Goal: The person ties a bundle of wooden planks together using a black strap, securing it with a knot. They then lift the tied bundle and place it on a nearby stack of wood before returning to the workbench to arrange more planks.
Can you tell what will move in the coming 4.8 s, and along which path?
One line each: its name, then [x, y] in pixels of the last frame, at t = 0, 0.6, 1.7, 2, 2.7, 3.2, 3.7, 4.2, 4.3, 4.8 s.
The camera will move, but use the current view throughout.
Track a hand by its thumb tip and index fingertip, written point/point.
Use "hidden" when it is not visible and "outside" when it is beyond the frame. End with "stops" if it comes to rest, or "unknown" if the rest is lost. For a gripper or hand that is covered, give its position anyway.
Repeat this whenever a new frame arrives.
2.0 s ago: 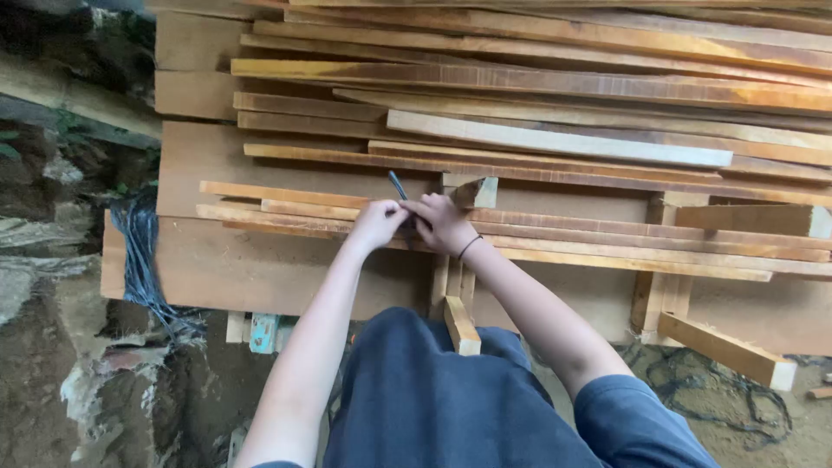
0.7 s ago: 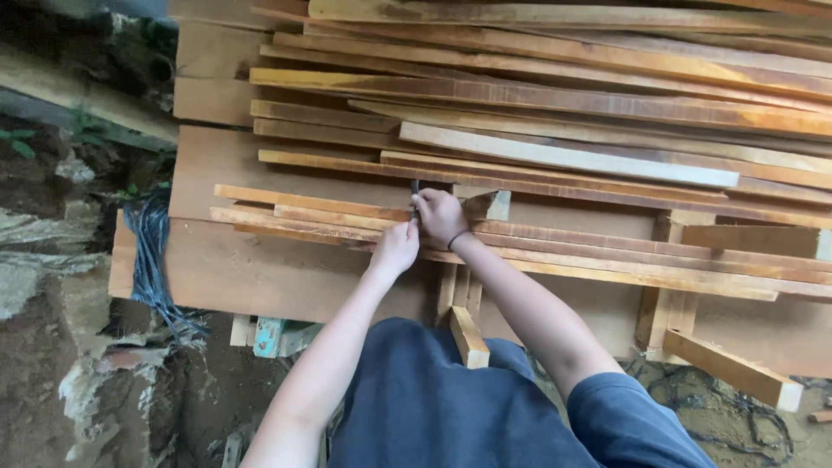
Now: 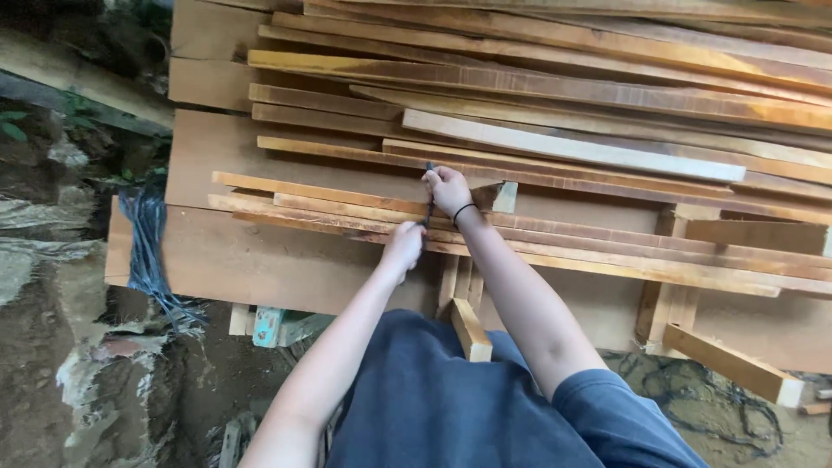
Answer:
black plastic strap: [428, 217] [431, 219] [434, 214] [431, 215] [425, 226] [430, 213] [427, 206] stops
left hand: [421, 228]/[425, 235] [427, 236]/[436, 248] [429, 208]/[424, 227] [436, 174]/[428, 186] [417, 235]/[428, 247] [408, 198]/[405, 212] [428, 160]/[425, 172] [420, 201]/[420, 199] [417, 200]/[418, 200] [425, 195]/[426, 195]
right hand: [428, 172]/[424, 180] [433, 180]/[432, 186] [438, 196]/[442, 207] [435, 193]/[436, 203] [425, 193]/[428, 200] [425, 186]/[434, 182] [426, 195]/[424, 194] [433, 187]/[432, 191] [433, 188]/[432, 192] [432, 199]/[426, 192]

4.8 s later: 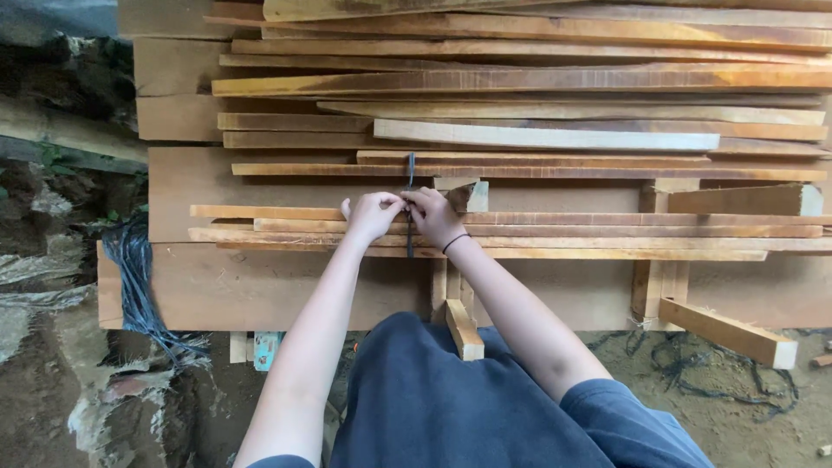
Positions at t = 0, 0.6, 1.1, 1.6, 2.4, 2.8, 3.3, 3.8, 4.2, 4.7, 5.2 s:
black plastic strap: [408, 209] [408, 212] [409, 214] [407, 210] [362, 164] stops
black plastic strap: hidden hidden hidden hidden hidden hidden [126, 275] [193, 211] [278, 131] [500, 156] [548, 224]
left hand: [401, 203]/[403, 202] [400, 206]/[399, 206] [393, 203]/[395, 204] [390, 187]/[387, 185] [199, 240]/[201, 239] [140, 235]/[135, 232] [128, 235]/[127, 237] [210, 227]/[208, 224] [316, 186]/[322, 189] [480, 160]/[468, 156] [560, 194]/[539, 173]
right hand: [409, 206]/[402, 200] [410, 215]/[410, 211] [417, 225]/[409, 221] [419, 224]/[417, 204] [225, 218]/[217, 206] [190, 233]/[186, 226] [201, 225]/[194, 221] [189, 202]/[202, 179] [285, 125]/[288, 128] [522, 161]/[510, 160] [549, 225]/[540, 231]

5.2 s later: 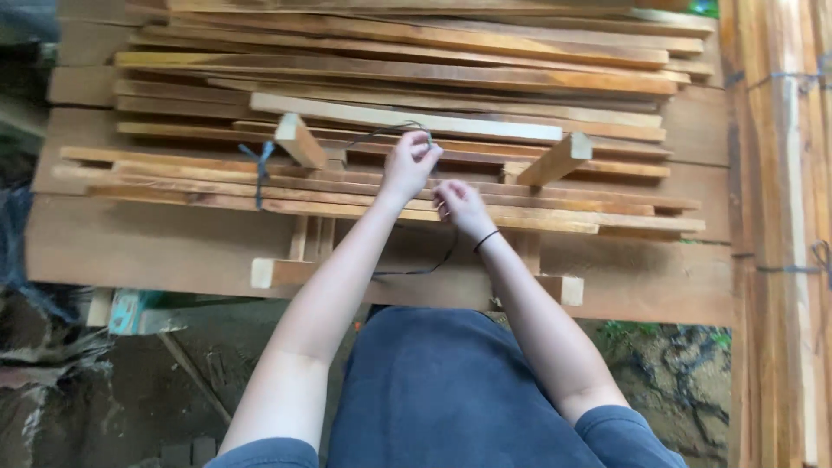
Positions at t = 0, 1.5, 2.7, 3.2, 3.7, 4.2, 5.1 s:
black plastic strap: [438, 182] hidden [445, 221] [445, 193] [439, 190] [446, 192] [447, 203]
left hand: [441, 150]/[428, 136] [450, 212]/[425, 212] [439, 183]/[440, 190] [445, 179]/[447, 188] [441, 181]/[444, 191] [449, 183]/[444, 193] [446, 196]/[442, 207]
right hand: [440, 184]/[435, 190] [450, 278]/[448, 276] [441, 201]/[436, 207] [447, 167]/[443, 158] [434, 209]/[438, 203] [453, 199]/[453, 196] [452, 194]/[446, 201]

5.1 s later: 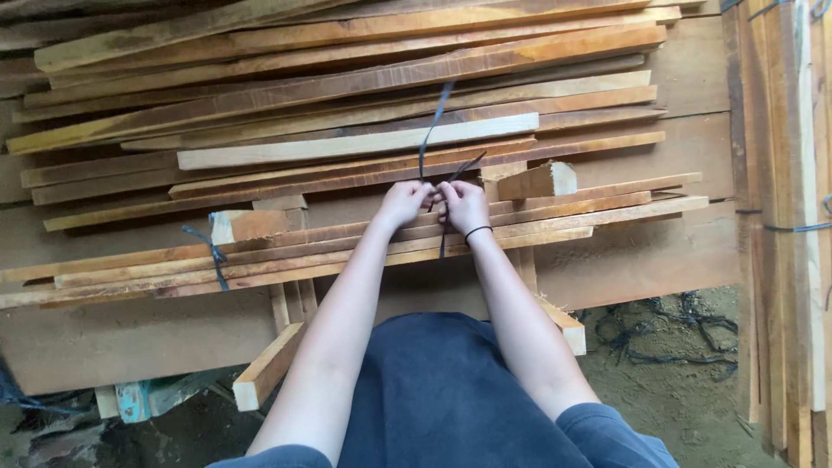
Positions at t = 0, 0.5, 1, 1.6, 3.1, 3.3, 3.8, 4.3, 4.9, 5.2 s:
left hand: [432, 187]/[431, 199] [431, 194]/[431, 193] [432, 193]/[429, 195] [424, 175]/[427, 185] [419, 155]/[428, 167] [416, 158]/[425, 169] [424, 159]/[433, 173] [447, 185]/[444, 190] [431, 178]/[427, 190] [439, 175]/[433, 189]
right hand: [438, 185]/[435, 194] [431, 193]/[438, 183] [435, 203]/[435, 204] [435, 186]/[426, 188] [435, 201]/[436, 217] [443, 183]/[437, 203] [433, 201]/[434, 220] [436, 207]/[438, 223] [436, 186]/[440, 181] [437, 196]/[440, 195]

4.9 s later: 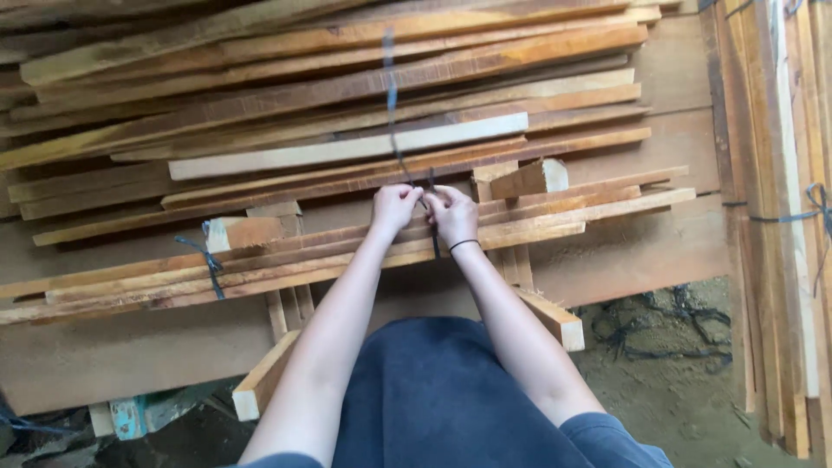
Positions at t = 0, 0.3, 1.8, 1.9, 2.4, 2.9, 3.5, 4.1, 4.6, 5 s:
black plastic strap: [428, 202] [431, 201] [439, 211] stops
left hand: [420, 191]/[417, 203] [427, 188]/[422, 202] [422, 196]/[424, 194] [414, 196]/[415, 196] [434, 212]/[439, 201] [436, 216]/[442, 200] [439, 217]/[443, 207] [438, 214]/[438, 209] [436, 209]/[435, 207] [431, 206]/[431, 203]
right hand: [425, 200]/[429, 194] [426, 209]/[429, 208] [435, 207]/[430, 212] [438, 205]/[433, 209] [435, 207]/[431, 210] [437, 206]/[434, 212] [436, 207]/[436, 212] [446, 212]/[439, 208] [429, 217]/[439, 221] [441, 218]/[447, 222]

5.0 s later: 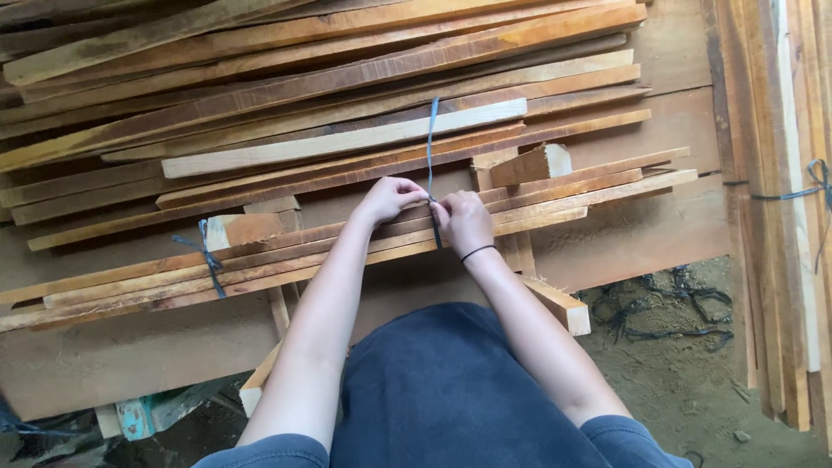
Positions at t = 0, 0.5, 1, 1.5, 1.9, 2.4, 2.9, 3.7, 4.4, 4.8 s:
bundle of wooden planks: [343, 250] [343, 250] [351, 252] [363, 253] [382, 271] [394, 275] [395, 277] [392, 275] [382, 283] [394, 285]
black plastic strap: [209, 259] [209, 259] [209, 259] [210, 282] [232, 327] [249, 339] [254, 337] [249, 336] [240, 345] [254, 340]
black plastic strap: [432, 203] [427, 209] [429, 212] [432, 221] [454, 258] [467, 270] [470, 275] [469, 277] [467, 273] [477, 283]
left hand: [425, 198]/[425, 194] [412, 190]/[410, 187] [358, 200]/[352, 221] [358, 217]/[356, 229] [373, 240]/[372, 249] [383, 244]/[380, 253] [382, 247]/[380, 259] [383, 248]/[381, 258] [366, 264]/[393, 282] [353, 272]/[383, 290]
right hand: [435, 209]/[442, 212] [439, 224]/[448, 231] [414, 185]/[438, 207] [425, 200]/[441, 209] [445, 219]/[456, 229] [452, 238]/[462, 233] [455, 235]/[464, 237] [459, 236]/[461, 237] [420, 247]/[443, 242] [401, 291]/[413, 262]

